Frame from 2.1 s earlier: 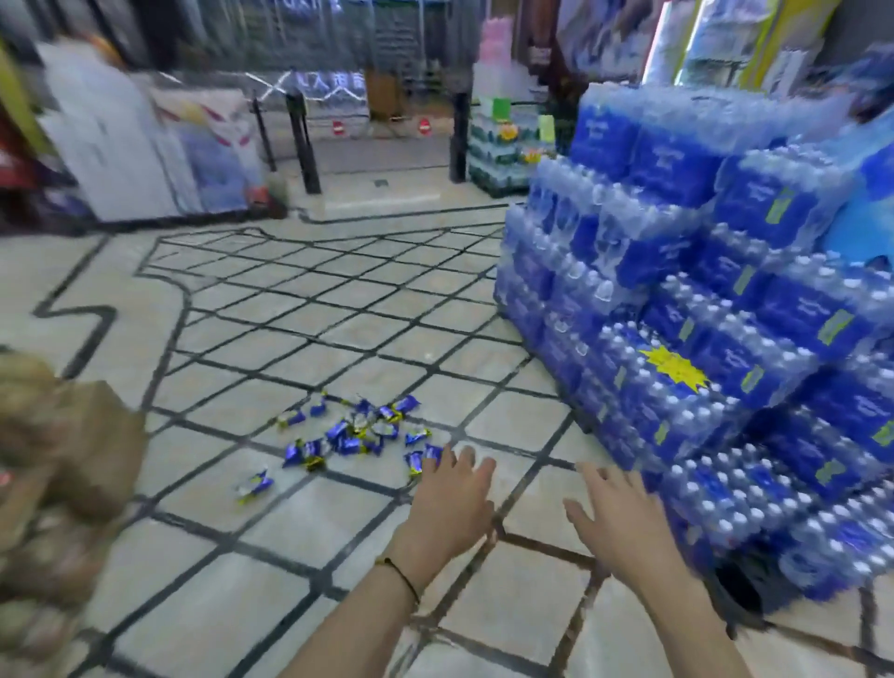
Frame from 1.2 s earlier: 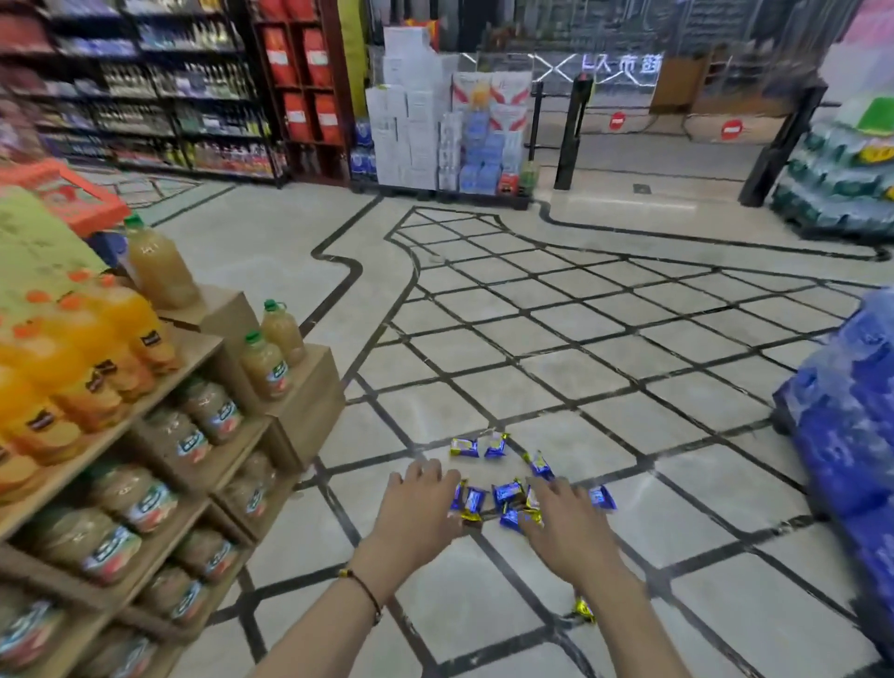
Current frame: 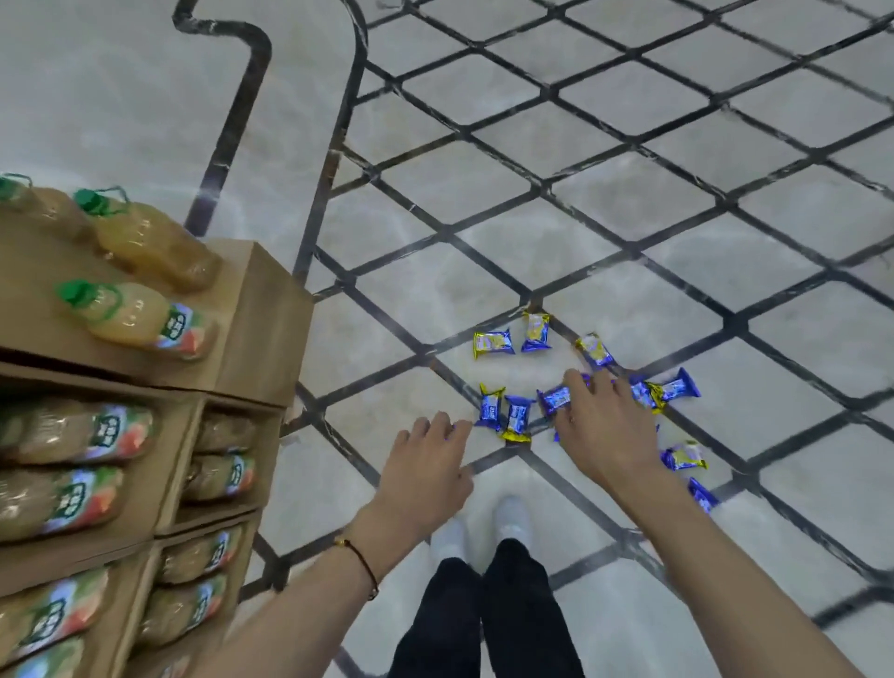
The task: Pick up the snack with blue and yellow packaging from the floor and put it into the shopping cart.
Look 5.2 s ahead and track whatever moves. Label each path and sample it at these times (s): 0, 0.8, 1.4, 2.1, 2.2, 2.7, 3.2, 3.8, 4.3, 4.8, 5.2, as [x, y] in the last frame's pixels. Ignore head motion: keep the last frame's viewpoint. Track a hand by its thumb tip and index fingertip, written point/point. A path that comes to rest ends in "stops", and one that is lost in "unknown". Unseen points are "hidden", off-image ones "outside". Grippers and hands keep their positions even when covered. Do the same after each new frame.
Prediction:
blue and yellow snack packet: [440, 440] [440, 440] [447, 429] [448, 324] [447, 287] outside hidden hidden hidden hidden hidden
blue and yellow snack packet: [517, 418] [517, 418] [518, 417] [529, 322] [554, 284] outside hidden hidden hidden hidden hidden
left hand: [463, 469]/[462, 431] [441, 456]/[455, 429] [452, 440]/[454, 411] [466, 341]/[439, 288] [466, 305]/[432, 240] outside unknown
right hand: [569, 414]/[579, 389] [509, 427]/[518, 410] [508, 420]/[518, 401] [511, 326]/[534, 282] [532, 291]/[562, 234] unknown

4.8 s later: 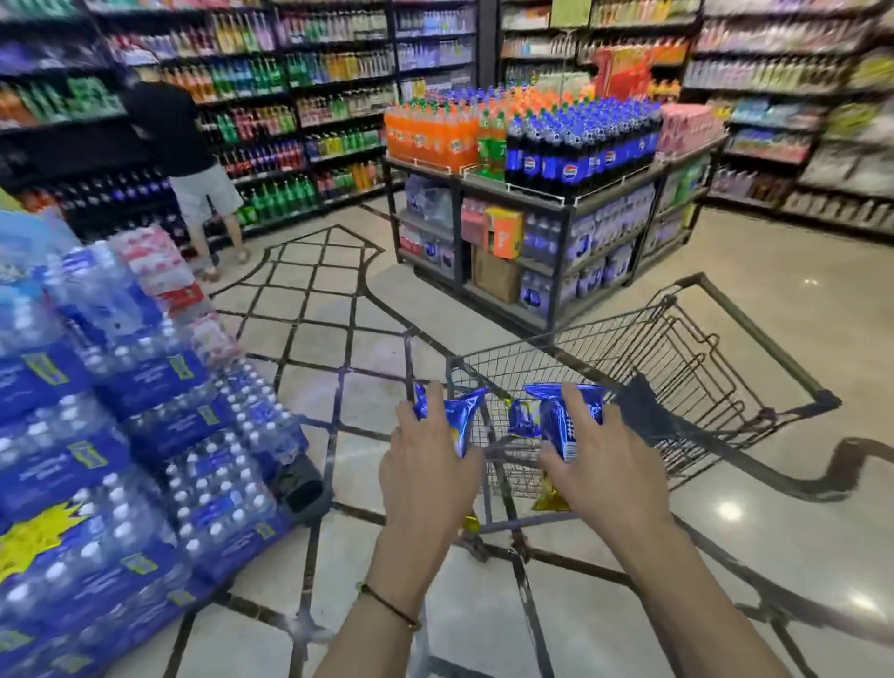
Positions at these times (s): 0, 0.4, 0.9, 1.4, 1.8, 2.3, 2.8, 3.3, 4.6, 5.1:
blue and yellow snack packet: [454, 431] [505, 343] [518, 328] [495, 393] [490, 416] [495, 411] [497, 417] [497, 417] hidden hidden
blue and yellow snack packet: [562, 431] [568, 329] [572, 311] [541, 376] [529, 403] [527, 397] [526, 401] [526, 401] hidden hidden
left hand: [474, 439]/[437, 379] [519, 343]/[498, 297] [534, 316]/[510, 295] [507, 380]/[488, 364] [502, 406]/[489, 393] [506, 400]/[493, 393] [507, 350]/[497, 347] [491, 288]/[475, 277] outside unknown
right hand: [544, 433]/[571, 373] [555, 332]/[580, 296] [561, 315]/[572, 293] [531, 378]/[538, 362] [523, 404]/[530, 388] [528, 393]/[535, 383] [543, 346]/[545, 341] [529, 270]/[525, 258] outside unknown

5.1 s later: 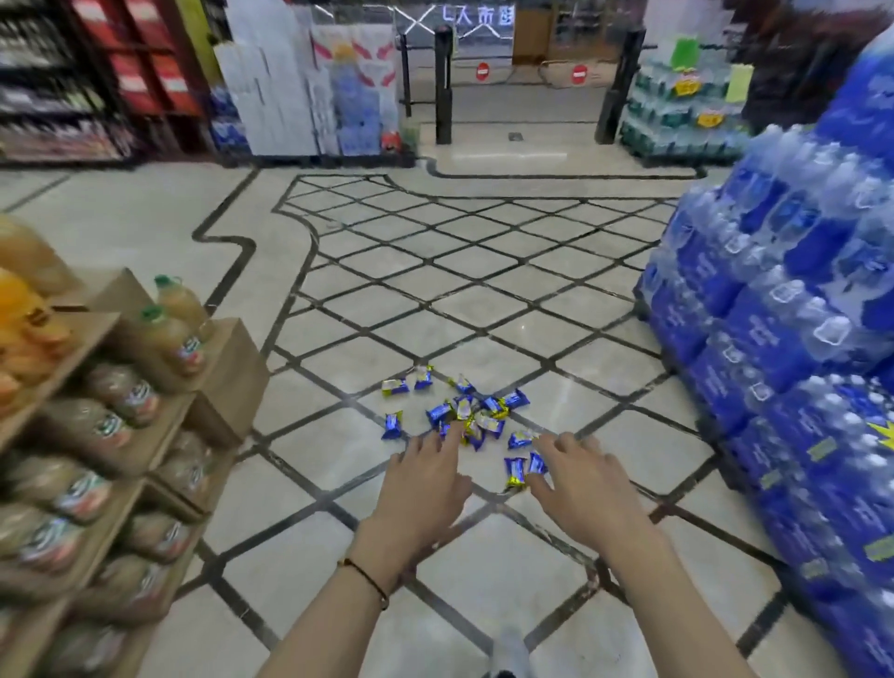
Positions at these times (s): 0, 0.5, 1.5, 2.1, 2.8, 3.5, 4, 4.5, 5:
blue and yellow snack packet: [393, 425] [393, 425] [393, 425] [393, 425] [388, 419] [407, 392] [423, 294] [486, 220] [636, 276]
blue and yellow snack packet: [451, 432] [451, 432] [451, 432] [451, 432] [451, 431] [437, 389] [460, 282] [533, 228] [671, 311]
left hand: [464, 473]/[458, 422] [433, 349]/[425, 328] [394, 315]/[392, 315] [405, 408]/[402, 405] [397, 426]/[397, 407] [410, 396]/[409, 380] [427, 297]/[427, 279] [481, 227]/[488, 202] [609, 288]/[647, 257]
right hand: [530, 468]/[534, 440] [473, 344]/[476, 335] [442, 324]/[446, 321] [447, 417]/[450, 413] [449, 441]/[449, 426] [434, 396]/[444, 387] [455, 288]/[468, 281] [524, 227]/[546, 228] [658, 298]/[699, 318]

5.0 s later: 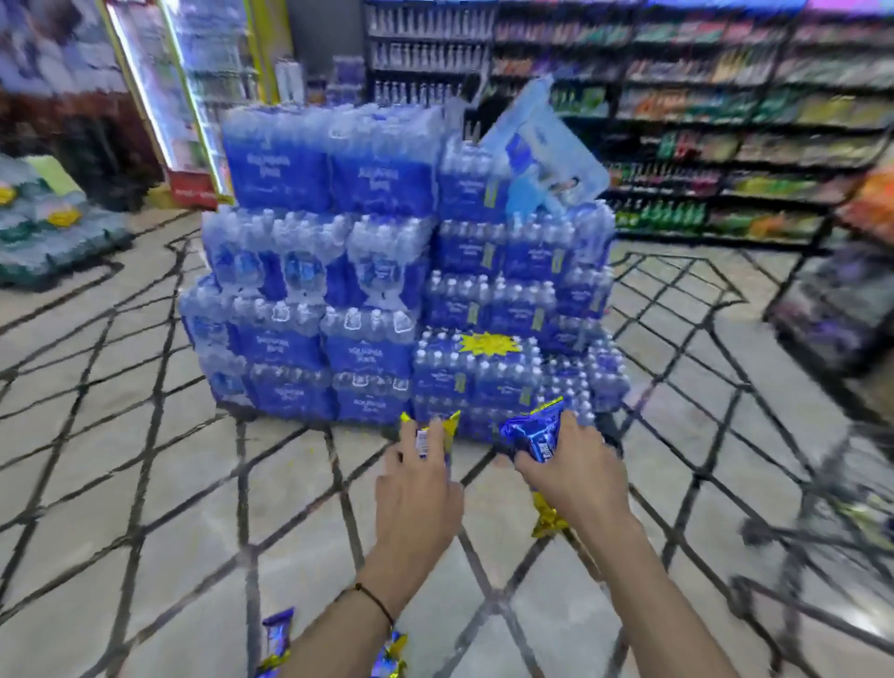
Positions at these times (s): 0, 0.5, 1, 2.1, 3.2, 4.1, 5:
blue and yellow snack packet: [430, 442] outside outside outside outside outside hidden
blue and yellow snack packet: [539, 447] outside outside outside outside outside hidden
left hand: [451, 484]/[436, 423] outside outside outside outside outside outside
right hand: [520, 450]/[559, 431] outside outside outside outside outside outside

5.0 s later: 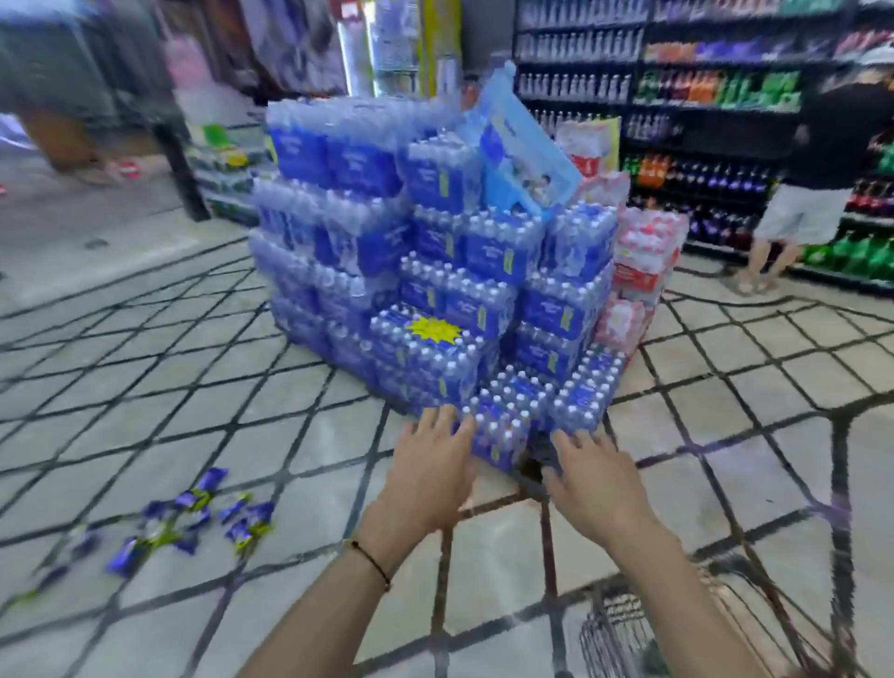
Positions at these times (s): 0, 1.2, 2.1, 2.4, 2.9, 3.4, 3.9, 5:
blue and yellow snack packet: [130, 556] [130, 556] [130, 556] [130, 556] [130, 556] [123, 556] [102, 559] outside
blue and yellow snack packet: hidden [146, 528] [146, 528] [146, 528] [146, 528] [147, 532] [138, 530] [1, 351]
left hand: [464, 462]/[465, 441] [9, 456]/[16, 447] outside [44, 520]/[46, 513] [114, 561]/[112, 547] [128, 564]/[118, 544] [105, 566]/[95, 547] outside
right hand: [544, 465]/[555, 441] [46, 410]/[64, 398] [46, 458]/[65, 449] [88, 495]/[99, 486] [149, 532]/[151, 520] [137, 539]/[138, 519] [131, 540]/[129, 520] outside

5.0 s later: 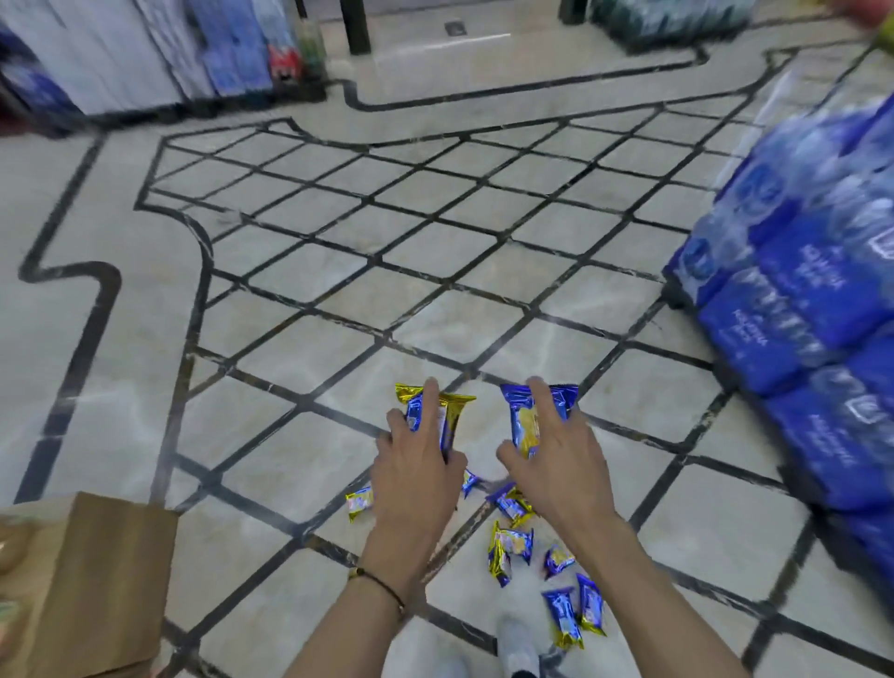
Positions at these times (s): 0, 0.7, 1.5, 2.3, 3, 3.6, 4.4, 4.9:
blue and yellow snack packet: [432, 419] outside hidden hidden hidden hidden hidden hidden
blue and yellow snack packet: [536, 426] outside hidden hidden hidden hidden hidden hidden
left hand: [449, 450]/[423, 381] outside unknown
right hand: [507, 440]/[534, 375] outside unknown

